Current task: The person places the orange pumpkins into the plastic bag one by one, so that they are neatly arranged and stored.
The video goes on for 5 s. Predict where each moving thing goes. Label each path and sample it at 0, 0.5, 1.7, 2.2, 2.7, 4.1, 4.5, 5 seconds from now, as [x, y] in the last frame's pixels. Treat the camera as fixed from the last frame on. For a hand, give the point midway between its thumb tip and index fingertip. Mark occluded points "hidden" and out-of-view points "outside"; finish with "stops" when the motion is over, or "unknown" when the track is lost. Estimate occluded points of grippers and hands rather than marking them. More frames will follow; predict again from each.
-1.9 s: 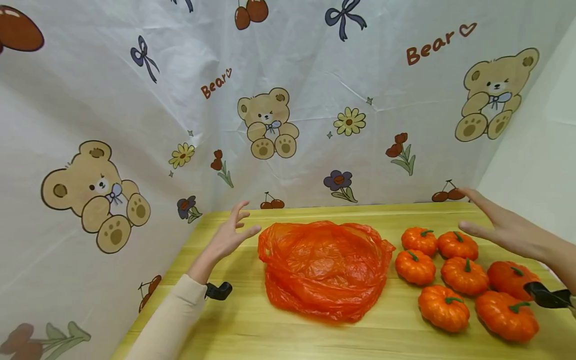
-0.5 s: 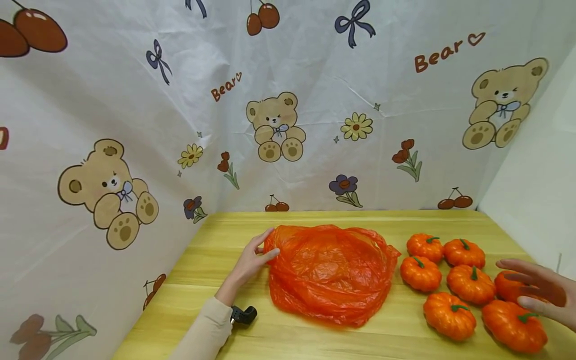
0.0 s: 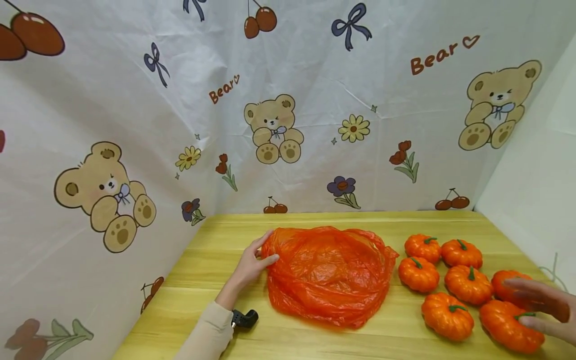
small orange pumpkin: [511, 328] hidden [514, 313] [478, 286] [445, 270] [392, 241] [372, 237] [352, 235]

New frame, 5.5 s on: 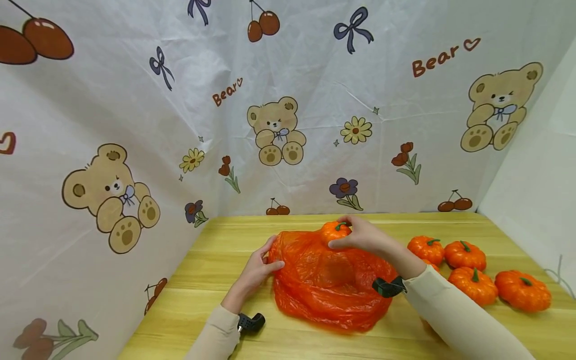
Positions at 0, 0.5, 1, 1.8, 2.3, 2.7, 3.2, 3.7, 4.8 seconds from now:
small orange pumpkin: [337, 234] [320, 234] [307, 242] [295, 243] [293, 245] [292, 245] [295, 247] stops
right hand: [336, 236] [320, 236] [308, 243] [298, 243] [296, 244] [295, 245] [299, 239] [310, 239] [335, 261]

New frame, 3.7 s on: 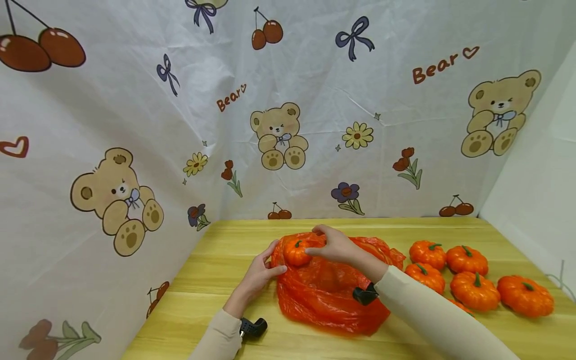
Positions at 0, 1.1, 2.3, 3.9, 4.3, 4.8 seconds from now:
right hand: [313, 242] [338, 265] [417, 273] [457, 324] stops

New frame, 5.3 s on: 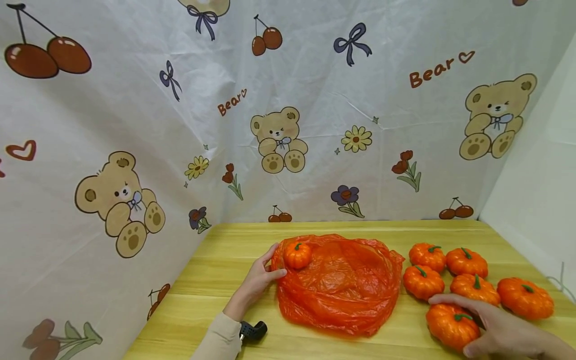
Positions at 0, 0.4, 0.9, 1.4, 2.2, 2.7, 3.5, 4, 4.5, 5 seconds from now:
small orange pumpkin: [453, 326] [445, 312] [434, 298] [414, 283] [386, 263] [374, 255] [354, 246] [343, 242] [331, 247] [325, 254]
right hand: [455, 326] [447, 312] [433, 295] [411, 277] [381, 260] [368, 253] [349, 247] [339, 243] [329, 249] [324, 256]

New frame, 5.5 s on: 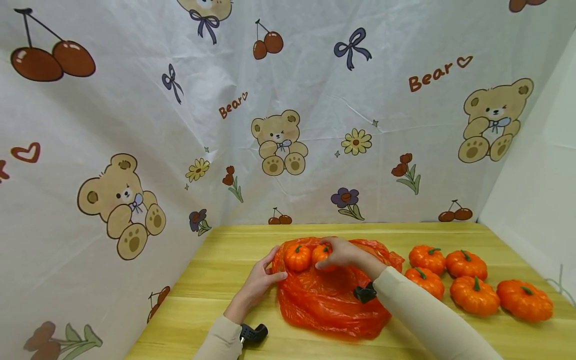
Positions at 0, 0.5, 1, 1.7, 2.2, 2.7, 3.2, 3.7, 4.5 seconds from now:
right hand: [322, 256] [324, 255] [324, 255] [324, 254] [326, 256] [331, 252] [338, 253] [356, 252] [388, 253]

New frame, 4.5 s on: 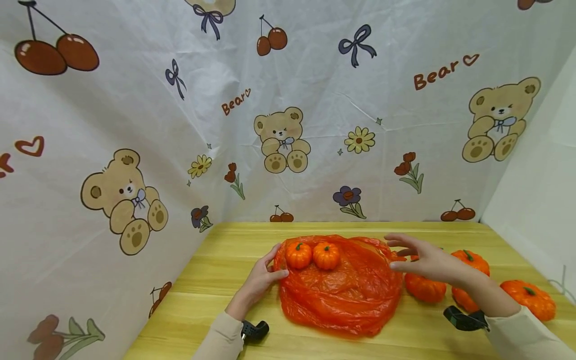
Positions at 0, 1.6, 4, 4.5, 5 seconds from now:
small orange pumpkin: [529, 299] [529, 299] hidden hidden [515, 274]
right hand: [390, 252] [496, 264] unknown

